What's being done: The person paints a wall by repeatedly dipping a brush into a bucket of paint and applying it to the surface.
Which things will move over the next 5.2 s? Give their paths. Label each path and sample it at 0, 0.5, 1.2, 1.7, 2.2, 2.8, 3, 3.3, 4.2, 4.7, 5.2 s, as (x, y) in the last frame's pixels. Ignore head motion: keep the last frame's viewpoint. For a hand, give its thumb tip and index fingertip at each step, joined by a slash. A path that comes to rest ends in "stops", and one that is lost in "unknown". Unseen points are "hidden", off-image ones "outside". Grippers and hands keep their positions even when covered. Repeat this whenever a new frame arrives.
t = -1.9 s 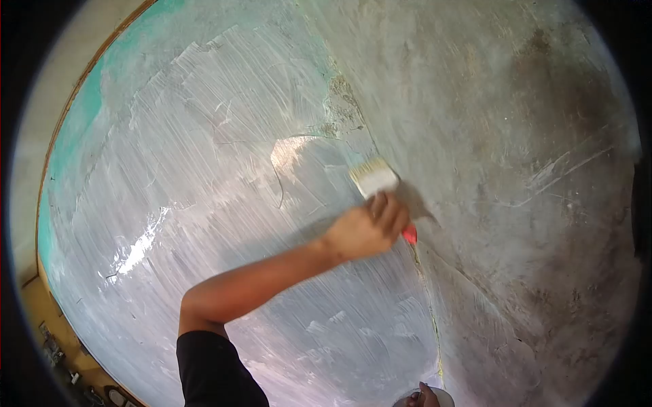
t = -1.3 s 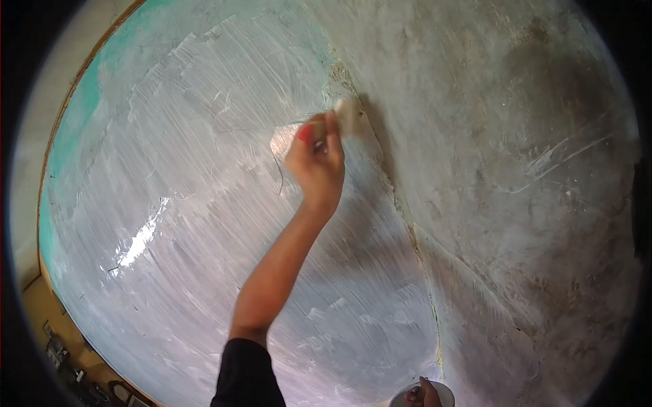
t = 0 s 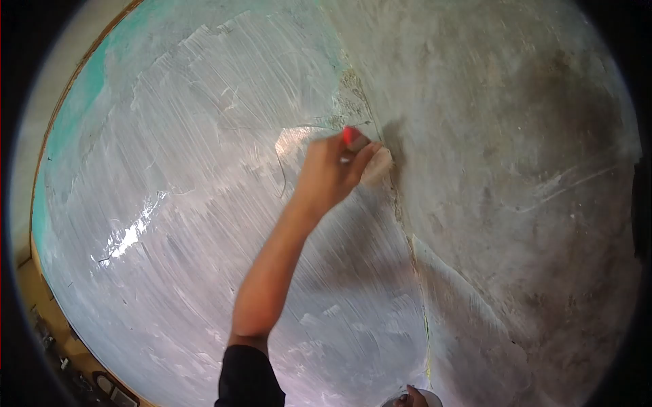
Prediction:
paintbrush with red-tipped handle: (367, 154) outside outside (348, 182) (325, 370) (337, 393) (358, 396) (365, 395) (369, 375) (358, 371) (365, 357)
small paint bucket: (416, 401) (414, 391) (411, 376) (405, 397) outside outside outside (366, 405) (378, 384) (382, 378) (388, 372)
left hand: (372, 147)/(365, 143) outside outside (355, 199)/(353, 194) (328, 358)/(322, 360) (334, 377)/(332, 387) (363, 385)/(355, 392) (370, 385)/(362, 391) (376, 372)/(368, 375) (362, 371)/(362, 367) (367, 362)/(368, 354)
right hand: (412, 385)/(406, 399) (403, 374)/(403, 388) (404, 373)/(402, 388) (403, 388)/(397, 402) (402, 400)/outside (395, 379)/(378, 393) (397, 371)/(378, 385) (393, 366)/(376, 380) (404, 347)/(387, 361) (410, 339)/(397, 353) (416, 327)/(403, 341)

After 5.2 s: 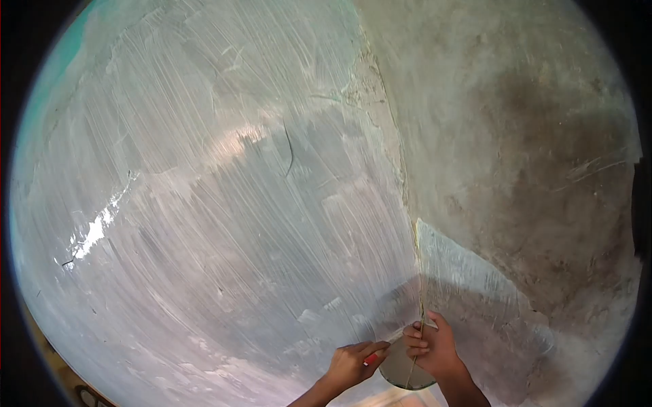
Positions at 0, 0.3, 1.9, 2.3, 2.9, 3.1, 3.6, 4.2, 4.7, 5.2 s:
paintbrush with red-tipped handle: (382, 349) (343, 276) (412, 75) outside (386, 58) (332, 10) outside (415, 161) (399, 141) (355, 118)
small paint bucket: (410, 361) (415, 361) hidden (420, 344) (426, 343) (423, 346) (416, 354) (427, 382) (434, 394) (436, 395)
left hand: (385, 354)/(385, 346) (333, 285)/(338, 282) (419, 80)/(398, 77) outside (392, 59)/(381, 59) outside/(319, 0) outside (422, 160)/(402, 165) (400, 167)/(407, 158) (362, 109)/(341, 117)

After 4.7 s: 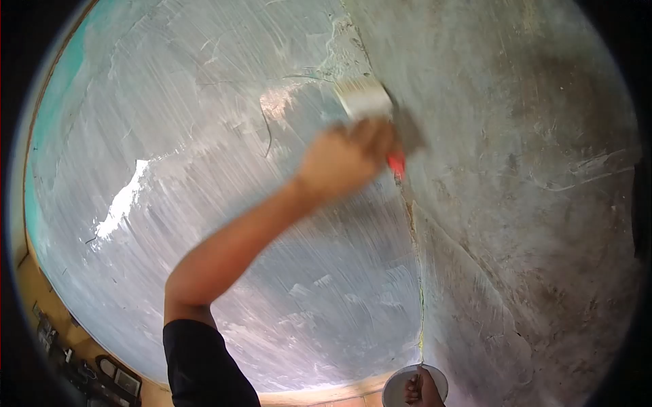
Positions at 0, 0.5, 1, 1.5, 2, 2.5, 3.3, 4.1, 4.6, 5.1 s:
paintbrush with red-tipped handle: (373, 117) (310, 97) (362, 220) (259, 65) (388, 287) (284, 28) (239, 124) (270, 167) (345, 291) (254, 148)
small paint bucket: (415, 390) (415, 391) (411, 397) (419, 404) outside outside outside outside outside outside
left hand: (375, 146)/(382, 135) (314, 88)/(299, 98) (368, 251)/(370, 242) (264, 60)/(258, 58) (393, 307)/(394, 301) (295, 30)/(290, 32) (246, 124)/(242, 124) (264, 172)/(266, 166) (347, 297)/(344, 293) (270, 172)/(267, 157)
right hand: (420, 367)/(415, 381) (419, 370)/(414, 385) (418, 375)/(412, 391) (427, 380)/(422, 395) (425, 383)/(422, 398) (421, 389)/(417, 403) (422, 386)/(419, 402) (415, 391)/(414, 405) (416, 393)/outside (412, 390)/(410, 404)

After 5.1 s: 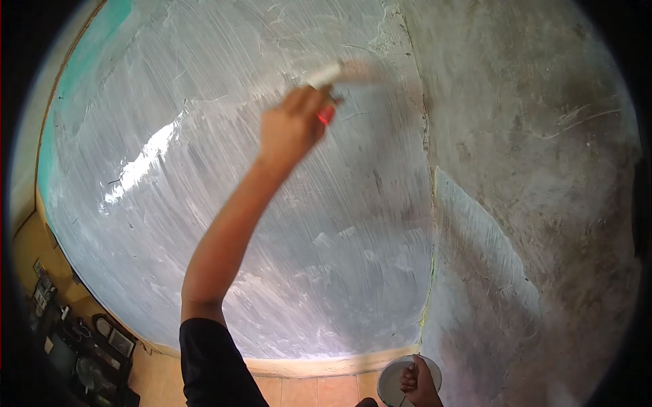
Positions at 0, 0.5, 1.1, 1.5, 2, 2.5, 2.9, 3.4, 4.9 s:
paintbrush with red-tipped handle: (323, 89) (386, 300) (330, 337) (309, 326) (317, 326) (345, 328) (354, 324) (361, 324) (357, 318)
small paint bucket: (410, 383) (409, 382) (378, 376) (351, 368) (339, 350) (342, 340) (348, 335) (356, 333) (369, 329)
left hand: (333, 110)/(333, 97) (388, 300)/(383, 297) (321, 320)/(327, 332) (308, 316)/(309, 325) (317, 320)/(319, 326) (350, 323)/(347, 328) (358, 324)/(352, 326) (363, 326)/(358, 327) (359, 322)/(356, 319)
right hand: (417, 354)/(414, 369) (414, 355)/(409, 369) (388, 355)/(384, 365) (370, 346)/(362, 354) (372, 333)/(357, 334) (382, 317)/(356, 319) (387, 310)/(362, 314) (393, 307)/(372, 312) (402, 306)/(388, 311)

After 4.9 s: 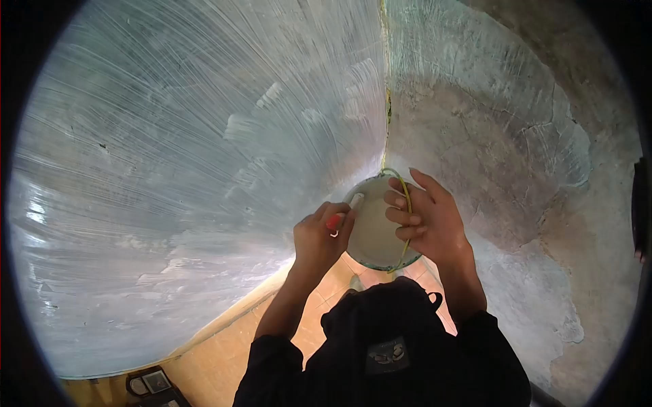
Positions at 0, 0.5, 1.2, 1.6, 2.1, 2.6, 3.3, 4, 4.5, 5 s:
paintbrush with red-tipped handle: (346, 211) (369, 216) (376, 84) hidden (413, 94) hidden (400, 139) hidden (380, 154) hidden
small paint bucket: (384, 224) (407, 224) (435, 214) (435, 224) (448, 229) (444, 234) (454, 250) (443, 256) stops
left hand: (351, 215)/(346, 213) (375, 221)/(372, 213) (384, 115)/(397, 79) unknown
right hand: (415, 172)/(396, 185) (418, 172)/(404, 184) (434, 170)/(426, 181) (433, 185)/(427, 194) (443, 194)/(439, 204) (443, 199)/(440, 208) (452, 220)/(450, 229) (451, 223)/(448, 232) (451, 224)/(451, 234) (447, 227)/(447, 238)

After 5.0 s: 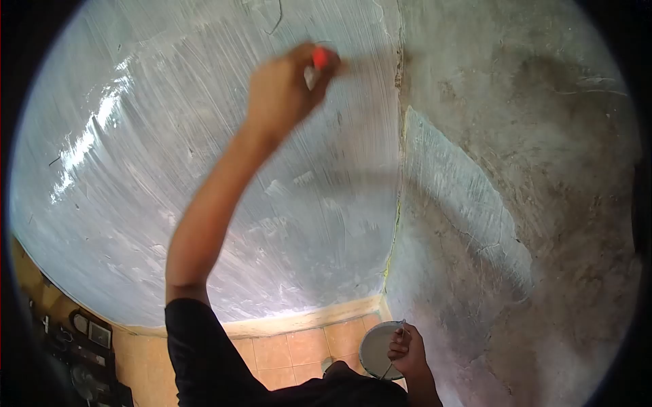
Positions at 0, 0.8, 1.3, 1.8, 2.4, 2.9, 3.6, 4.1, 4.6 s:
paintbrush with red-tipped handle: (326, 61) (358, 248) outside (351, 243) outside (343, 215) outside (361, 220) (231, 16)
left hand: (337, 66)/(334, 65) (356, 257)/(361, 253) outside (352, 257)/(356, 250) outside (342, 225)/(343, 217) outside (362, 225)/(363, 217) (232, 40)/(240, 29)
right hand: (404, 325)/(400, 333) (401, 322)/(397, 331) (398, 317)/(395, 326) (404, 319)/(401, 327) (395, 314)/(393, 323) (395, 316)/(393, 325) (398, 315)/(396, 324) (399, 319)/(397, 328) (392, 316)/(390, 325)

